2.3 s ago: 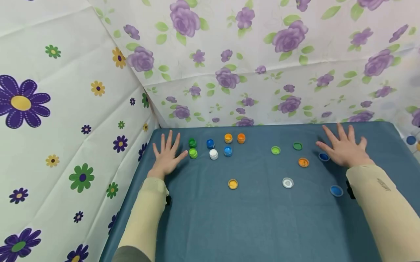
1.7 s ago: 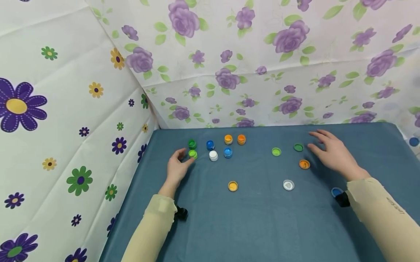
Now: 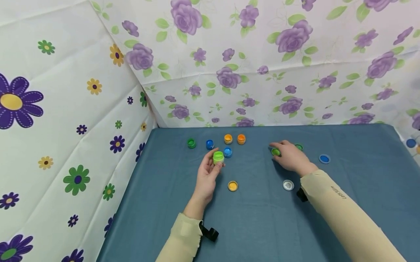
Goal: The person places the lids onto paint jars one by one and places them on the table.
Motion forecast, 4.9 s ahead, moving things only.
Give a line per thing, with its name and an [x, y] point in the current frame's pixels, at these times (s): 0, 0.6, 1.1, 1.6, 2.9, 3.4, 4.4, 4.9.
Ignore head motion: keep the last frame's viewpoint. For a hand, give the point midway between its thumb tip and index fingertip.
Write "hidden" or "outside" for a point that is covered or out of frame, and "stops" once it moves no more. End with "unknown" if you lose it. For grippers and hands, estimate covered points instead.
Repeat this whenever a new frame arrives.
light green paint jar: [219, 158] [228, 162] [231, 163] [238, 165] [244, 171] stops
light green lid: [276, 152] [276, 153] [276, 149] [255, 155] [251, 168] stops
left hand: [217, 155] [225, 158] [226, 159] [233, 161] [240, 165] stops
right hand: [267, 151] [269, 154] [269, 148] [253, 158] [246, 166] [244, 166] [258, 167] [251, 166]

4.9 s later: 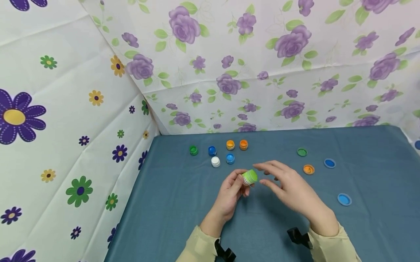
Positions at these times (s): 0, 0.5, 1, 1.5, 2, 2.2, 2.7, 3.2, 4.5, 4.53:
light green paint jar: [249, 178] [248, 179] [250, 179] [252, 182] [251, 181] [251, 181] [252, 181] [251, 182] [254, 185] [254, 186]
light green lid: [251, 175] [252, 176] [254, 177] [256, 180] [254, 178] [256, 180] [255, 179] [256, 181] [259, 180] [259, 180]
left hand: [243, 173] [243, 173] [244, 174] [248, 176] [246, 174] [245, 175] [246, 175] [246, 175] [251, 179] [251, 179]
right hand: [253, 173] [251, 176] [251, 176] [254, 179] [253, 174] [251, 180] [251, 177] [252, 181] [254, 184] [255, 183]

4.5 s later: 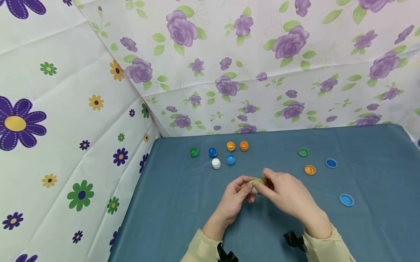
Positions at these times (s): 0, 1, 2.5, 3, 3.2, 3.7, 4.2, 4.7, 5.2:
light green paint jar: [255, 187] [254, 186] [252, 185] [254, 186] [253, 185] [250, 186] [259, 194] [259, 197] [259, 198]
light green lid: [260, 182] [260, 181] [257, 183] [258, 183] [254, 183] [251, 184] [259, 191] [260, 196] [259, 196]
left hand: [252, 181] [252, 181] [254, 184] [253, 184] [252, 183] [252, 185] [258, 192] [257, 196] [257, 197]
right hand: [255, 185] [255, 184] [256, 182] [258, 178] [270, 169] [292, 168] [296, 170] [290, 175] [288, 176]

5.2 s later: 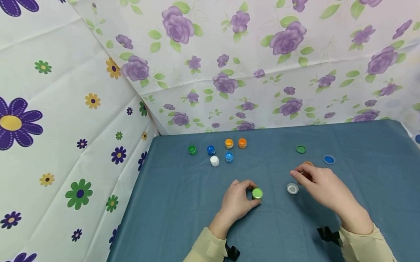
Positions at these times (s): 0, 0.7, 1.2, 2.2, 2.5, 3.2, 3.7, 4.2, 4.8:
left hand: [256, 194] [246, 185] [227, 179] [185, 151] [188, 150] stops
right hand: [286, 172] [288, 173] [288, 171] [302, 170] [302, 169] [301, 170] [301, 170] [302, 171] [304, 165]

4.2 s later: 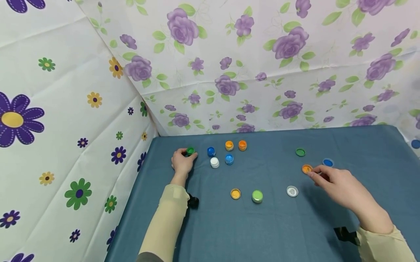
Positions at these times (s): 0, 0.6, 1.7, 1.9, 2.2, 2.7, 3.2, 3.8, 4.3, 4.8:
dark green paint jar: [190, 151] [190, 153] [222, 165] [223, 166] [224, 166] [230, 168] [235, 170] [239, 174] [242, 175] [243, 177]
dark green lid: [301, 152] [301, 152] [304, 152] [304, 153] [300, 148] [279, 158] [261, 169] [254, 173] [252, 175] [251, 176]
left hand: [190, 151] [191, 151] [221, 165] [221, 165] [222, 166] [228, 167] [232, 169] [236, 173] [239, 175] [240, 176]
right hand: [302, 174] [304, 168] [296, 153] [296, 152] [290, 147] [270, 156] [254, 167] [249, 170] [247, 173] [246, 176]

